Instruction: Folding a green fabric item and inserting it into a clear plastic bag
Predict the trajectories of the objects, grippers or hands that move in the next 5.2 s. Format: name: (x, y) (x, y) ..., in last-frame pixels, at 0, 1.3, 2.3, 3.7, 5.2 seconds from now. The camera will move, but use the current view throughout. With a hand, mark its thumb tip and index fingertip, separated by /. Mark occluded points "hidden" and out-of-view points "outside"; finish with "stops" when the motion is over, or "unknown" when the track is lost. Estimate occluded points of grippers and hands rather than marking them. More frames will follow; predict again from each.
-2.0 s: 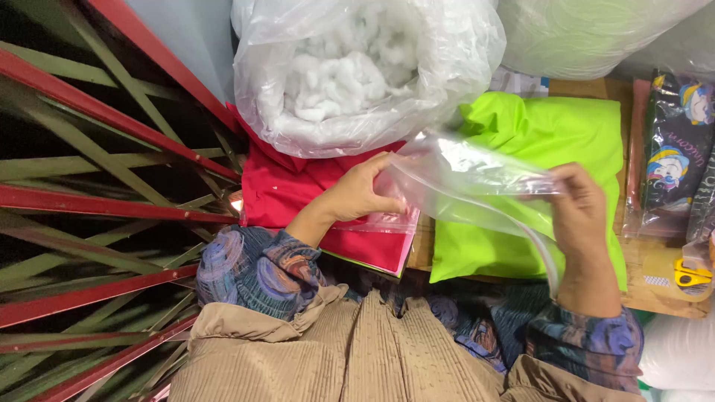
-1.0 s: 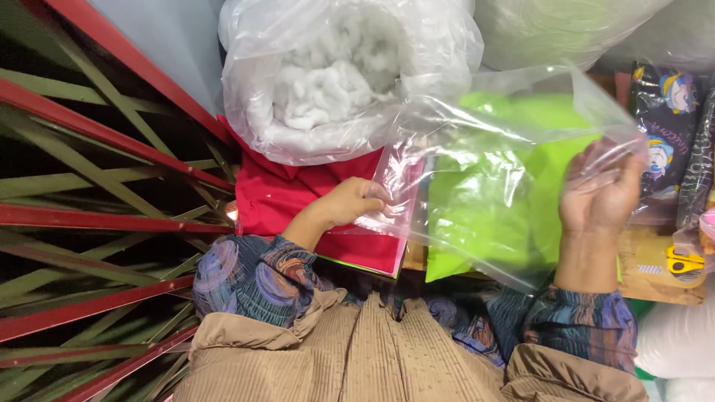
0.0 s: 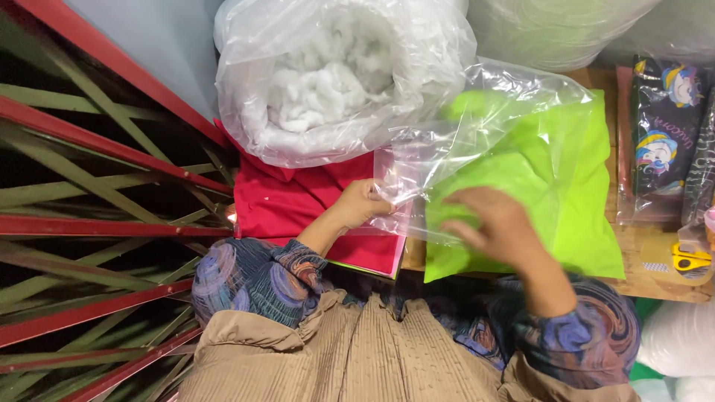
clear plastic zip bag: (480, 151) (478, 147) (471, 135) (373, 120) (382, 130)
lime green fabric pillow: (522, 184) (522, 184) (522, 184) (522, 184) (559, 197)
left hand: (388, 211)/(391, 193) (397, 200)/(394, 191) (379, 185)/(385, 176) (298, 208)/(307, 174) (556, 226)/(522, 201)
right hand: (444, 224)/(447, 200) (423, 207)/(425, 205) (465, 188)/(454, 173) (510, 137)/(494, 94) (613, 188)/(635, 164)

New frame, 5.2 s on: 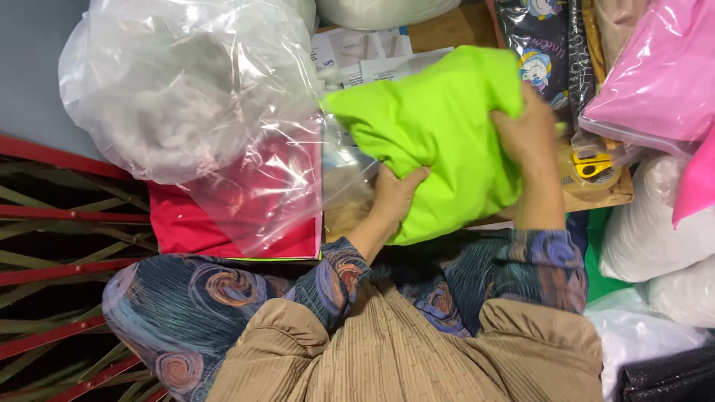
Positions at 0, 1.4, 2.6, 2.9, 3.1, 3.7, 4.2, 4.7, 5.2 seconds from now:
clear plastic zip bag: (246, 128) (275, 188) (293, 174) (294, 177) (302, 181) (299, 185) (93, 177) (138, 146) (297, 182)
lime green fabric pillow: (441, 143) (383, 112) (358, 149) (360, 158) (363, 158) (401, 123) (436, 106) (375, 116) (427, 103)
left hand: (437, 172)/(413, 157) (325, 218)/(298, 187) (328, 253)/(332, 228) (341, 260)/(335, 235) (339, 252)/(337, 242) (309, 205)/(311, 208) outside (268, 176)/(271, 171) (342, 256)/(332, 260)
right hand: (493, 120)/(506, 90) (413, 155)/(410, 139) (377, 181)/(368, 151) (392, 169)/(385, 147) (397, 165)/(391, 143) (451, 129)/(454, 114) (466, 119)/(466, 103) (416, 146)/(407, 126) (437, 142)/(454, 106)

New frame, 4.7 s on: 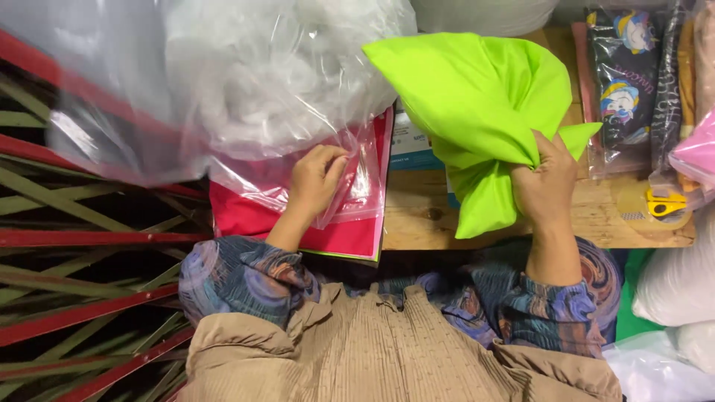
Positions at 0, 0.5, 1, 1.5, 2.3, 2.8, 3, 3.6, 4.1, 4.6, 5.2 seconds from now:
clear plastic zip bag: (212, 112) (357, 171) (362, 172) (366, 153) (308, 85) (299, 80) (299, 80) (299, 80) (299, 80) (293, 104) (346, 118)
lime green fabric pillow: (480, 117) (525, 110) (505, 141) (505, 141) (505, 141) (512, 138) (524, 150) (524, 143) (514, 111) (498, 81) (428, 125)
left hand: (345, 161)/(347, 157) (397, 253)/(388, 255) (320, 149)/(295, 139) (294, 148)/(297, 102) (353, 97)/(327, 43) (477, 160)/(460, 159) (475, 156)/(461, 139) (485, 150)/(463, 150) (524, 154)/(516, 154) (332, 215)/(339, 173) (355, 220)/(360, 195)
right hand: (509, 153)/(506, 132) (520, 152)/(546, 117) (414, 177)/(413, 148) (431, 162)/(425, 149) (534, 123)/(551, 93) (560, 138)/(597, 111) (599, 123)/(632, 94) (557, 143)/(566, 131) (519, 154)/(548, 126) (508, 134)/(532, 93) (442, 149)/(472, 91)

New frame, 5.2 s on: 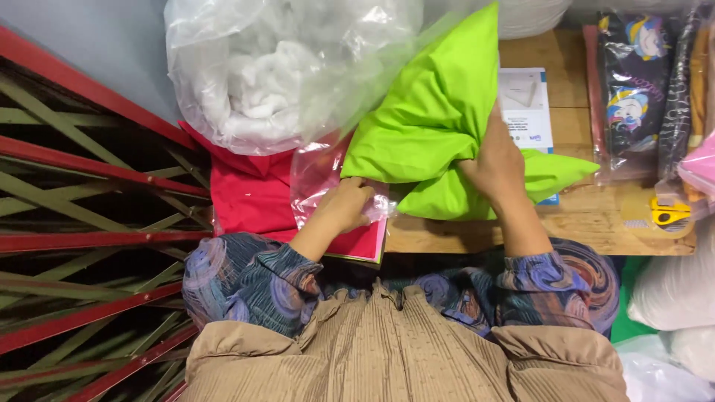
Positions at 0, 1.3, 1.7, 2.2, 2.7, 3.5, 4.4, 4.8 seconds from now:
clear plastic zip bag: (357, 117) (482, 99) (490, 98) (509, 121) (489, 125) (486, 125) (652, 153) (652, 153)
lime green fabric pillow: (447, 128) (612, 126) (594, 152) (590, 180) (564, 200) (552, 198) (546, 211) (494, 207)
left hand: (365, 222)/(371, 196) (462, 184)/(462, 181) (481, 164)/(470, 152) (502, 114)/(482, 96) (421, 199)/(417, 195) (415, 191)/(422, 180) (416, 110)/(446, 115) (422, 125)/(451, 130)
right hand: (459, 153)/(493, 96) (652, 156)/(680, 104) (615, 182)/(639, 132) (624, 206)/(629, 162) (608, 212)/(604, 179) (601, 209)/(594, 174) (590, 233)/(597, 225) (533, 166)/(526, 165)

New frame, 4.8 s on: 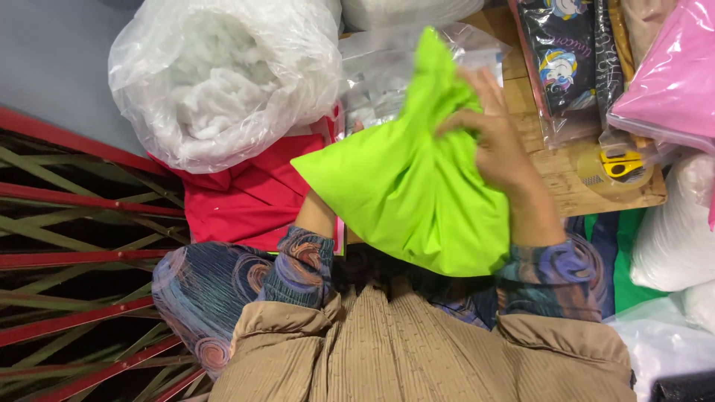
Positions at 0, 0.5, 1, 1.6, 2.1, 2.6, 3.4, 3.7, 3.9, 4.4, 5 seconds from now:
clear plastic zip bag: (402, 73) (402, 73) (402, 73) (402, 73) (392, 108) (401, 108) (425, 72) (414, 64) (413, 56) (419, 57) (384, 84)
lime green fabric pillow: (419, 179) (410, 178) (422, 175) (461, 124) (505, 110) (514, 112) (442, 211) (471, 163) (458, 147) (474, 152) (458, 153)
left hand: (342, 122)/(381, 122) (349, 158)/(360, 147) (385, 175)/(376, 147) (427, 141)/(438, 130) (406, 197)/(400, 183) (397, 180)/(395, 182) (368, 141)/(380, 101) (359, 159)/(383, 108) (372, 161)/(390, 110) (381, 161)/(402, 109) (402, 184)/(430, 151)
right hand: (448, 135)/(439, 135) (438, 134)/(468, 103) (451, 168)/(465, 157) (476, 155)/(507, 103) (533, 126)/(556, 82) (544, 124)/(569, 82) (474, 201)/(453, 180) (521, 149)/(507, 122) (504, 139)/(505, 107) (442, 162)/(426, 130) (415, 143)/(422, 141)

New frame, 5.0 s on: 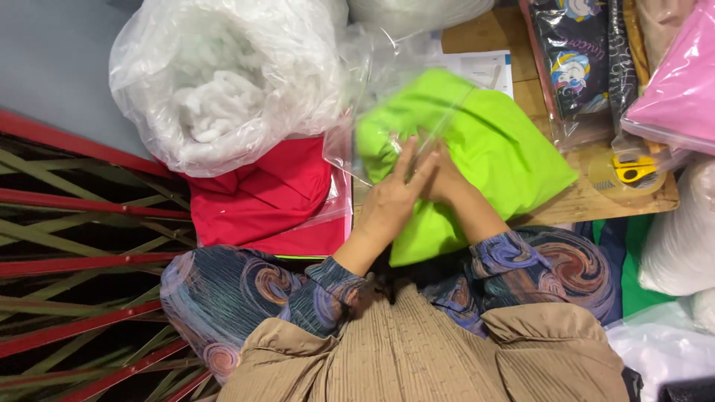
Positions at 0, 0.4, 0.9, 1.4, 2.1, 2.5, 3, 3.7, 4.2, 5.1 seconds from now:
clear plastic zip bag: (391, 89) (389, 92) (389, 85) (404, 79) (425, 58) (423, 65) (403, 56) (412, 64) (410, 79) (464, 24)
lime green fabric pillow: (464, 156) (446, 169) (435, 170) (412, 175) (424, 160) (432, 157) (466, 122) (440, 159) (442, 160) (479, 93)
left hand: (405, 186)/(434, 154) (369, 206)/(393, 172) (418, 144)/(432, 105) (444, 123)/(457, 98) (350, 176)/(340, 143) (365, 167)/(351, 140) (381, 150)/(380, 121) (402, 156)/(405, 152) (389, 170)/(397, 168) (381, 177)/(384, 165)
right hand: (419, 144)/(426, 142) (483, 147)/(479, 127) (473, 159)/(510, 132) (457, 162)/(451, 153) (462, 169)/(474, 136) (408, 255)/(376, 203) (492, 147)/(500, 127) (427, 158)/(418, 144) (404, 143)/(406, 137) (428, 99)/(461, 42)

